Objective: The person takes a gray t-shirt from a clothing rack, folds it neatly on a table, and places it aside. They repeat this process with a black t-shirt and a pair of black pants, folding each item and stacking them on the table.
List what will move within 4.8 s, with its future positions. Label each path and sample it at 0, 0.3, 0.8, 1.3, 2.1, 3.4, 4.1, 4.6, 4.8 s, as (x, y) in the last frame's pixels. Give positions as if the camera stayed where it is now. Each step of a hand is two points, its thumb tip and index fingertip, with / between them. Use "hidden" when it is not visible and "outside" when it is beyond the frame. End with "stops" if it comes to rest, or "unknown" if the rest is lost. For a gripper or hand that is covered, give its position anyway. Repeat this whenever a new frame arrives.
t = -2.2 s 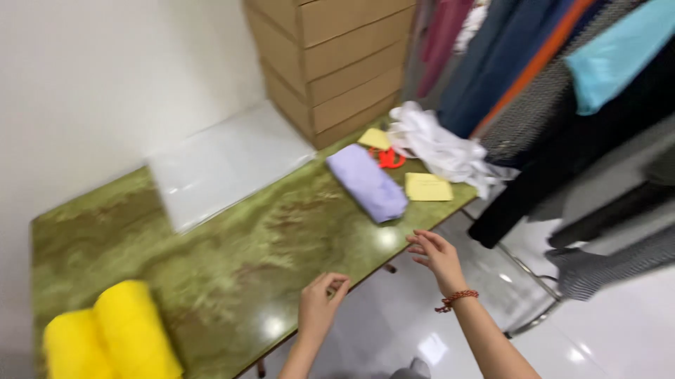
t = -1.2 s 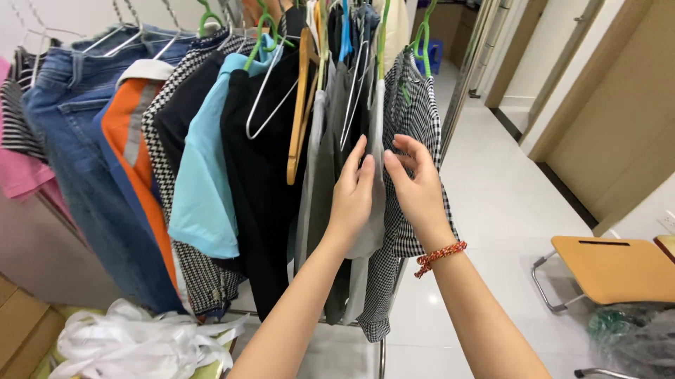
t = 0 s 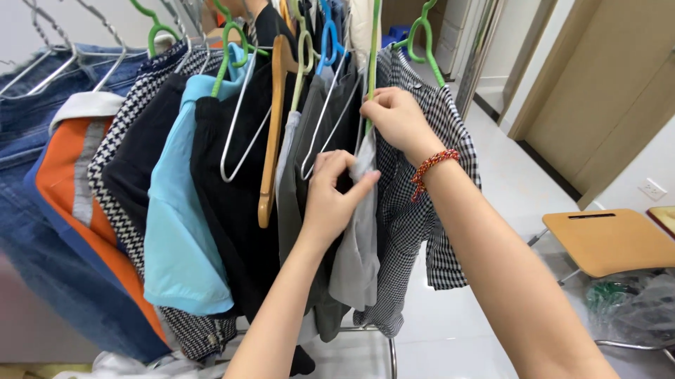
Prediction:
light gray t-shirt: (359, 232) (359, 263) (360, 271) (361, 295) outside outside outside outside outside
green plastic hanger: (372, 68) (366, 104) (372, 98) (397, 113) hidden hidden hidden hidden hidden
left hand: (376, 174)/(357, 177) (364, 205)/(353, 216) (364, 203)/(353, 210) (364, 212)/(352, 220) outside/(246, 361) outside unknown
right hand: (361, 110)/(360, 118) (357, 106)/(354, 118) (403, 77)/(351, 128) (423, 141)/(375, 140) (347, 345)/(338, 339) outside outside outside outside

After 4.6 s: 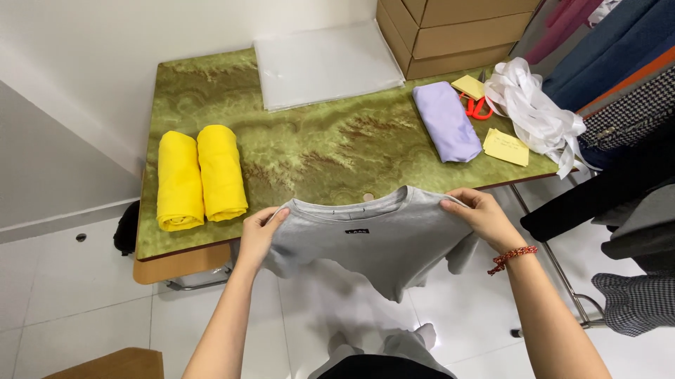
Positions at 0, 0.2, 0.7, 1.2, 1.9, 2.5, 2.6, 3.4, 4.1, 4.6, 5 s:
light gray t-shirt: (364, 242) (362, 245) (365, 258) (361, 267) (368, 249) (375, 265) (378, 266) (377, 258) (391, 253) (402, 237) (404, 245)
left hand: (289, 211)/(288, 208) (290, 214)/(289, 211) (302, 222)/(303, 227) (366, 218)/(366, 221) (368, 216)/(375, 208) (376, 220)/(386, 211) (378, 219)/(386, 210) (389, 218)/(394, 210) (367, 226)/(366, 213) (366, 232)/(356, 222) (349, 232)/(348, 229)
right hand: (442, 203)/(441, 197) (437, 211)/(435, 210) (440, 223)/(432, 227) (367, 248)/(367, 237) (370, 221)/(388, 200) (374, 221)/(385, 216) (377, 219)/(391, 213) (386, 219)/(399, 215) (398, 184)/(411, 183) (401, 165)/(392, 177) (417, 178)/(420, 175)

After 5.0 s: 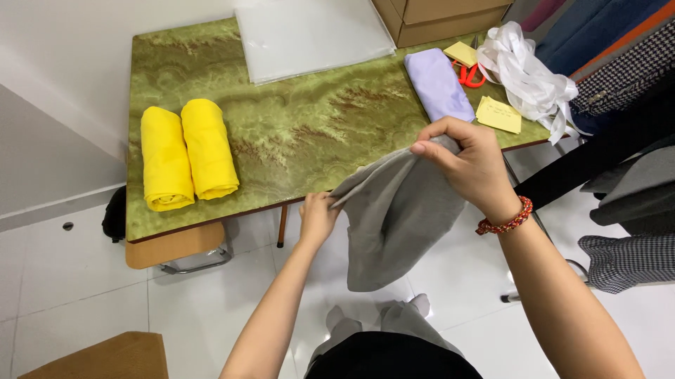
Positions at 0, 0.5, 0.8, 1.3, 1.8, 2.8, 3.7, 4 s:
light gray t-shirt: (399, 216) (366, 208) (376, 185) (373, 183) (349, 112) (310, 71) (322, 68) (322, 71)
left hand: (343, 207)/(342, 204) (277, 206)/(276, 199) (301, 197)/(288, 203) (307, 216)/(298, 222) (245, 135)/(247, 131) (220, 53)/(219, 57) (308, 51)/(304, 43) (303, 20)/(285, 20)
right hand: (412, 144)/(415, 141) (415, 183)/(423, 158) (434, 133)/(444, 130) (469, 94)/(466, 86) (428, 26)/(423, 19) (309, 11)/(313, 5) (319, 24)/(313, 17) (334, 56)/(326, 53)

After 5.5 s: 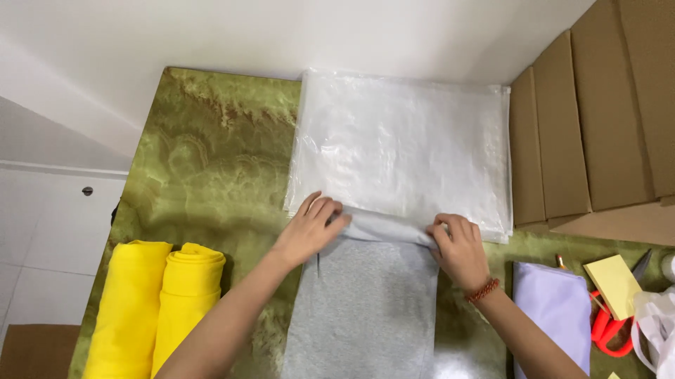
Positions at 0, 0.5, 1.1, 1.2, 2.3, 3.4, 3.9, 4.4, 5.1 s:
light gray t-shirt: (369, 295) (358, 327) outside outside outside outside (95, 371) outside outside
left hand: (341, 225)/(342, 219) (324, 257)/(326, 210) (316, 307)/(311, 285) (322, 304)/(318, 268) (304, 350)/(320, 308) outside/(318, 351) (139, 328)/(131, 298) (139, 343)/(129, 314) outside
right hand: (432, 240)/(431, 230) (412, 261)/(421, 233) (408, 312)/(418, 284) (407, 314)/(420, 280) outside/(400, 355) outside/(348, 360) (148, 332)/(183, 288) (183, 347)/(192, 314) outside

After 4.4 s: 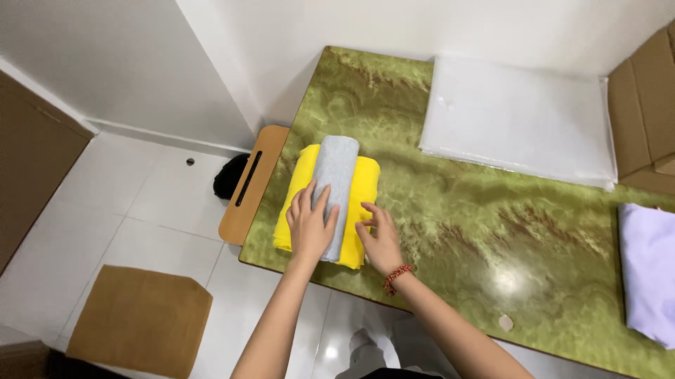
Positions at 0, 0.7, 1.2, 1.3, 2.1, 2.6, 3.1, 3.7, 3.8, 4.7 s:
light gray t-shirt: (333, 189) (414, 207) stops
left hand: (335, 208)/(328, 188) (596, 348)/(611, 348) outside outside unknown
right hand: (359, 223)/(363, 204) outside outside outside unknown

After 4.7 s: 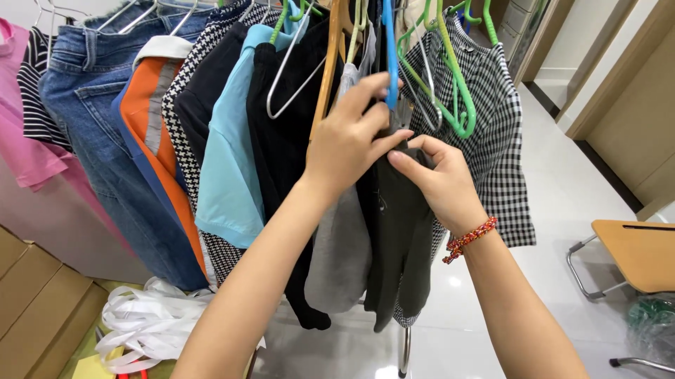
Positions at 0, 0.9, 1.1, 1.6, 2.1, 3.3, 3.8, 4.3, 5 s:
black t-shirt with chest logo: (401, 226) (403, 258) (388, 282) outside outside outside hidden hidden hidden
blue plastic hanger: (390, 58) (380, 64) (370, 83) hidden hidden hidden hidden hidden hidden
left hand: (406, 125)/(378, 125) (406, 142)/(404, 101) (383, 218)/(374, 177) outside/(245, 372) outside unknown
right hand: (395, 156)/(399, 156) (394, 174)/(391, 175) (369, 199)/(364, 198) outside outside unknown

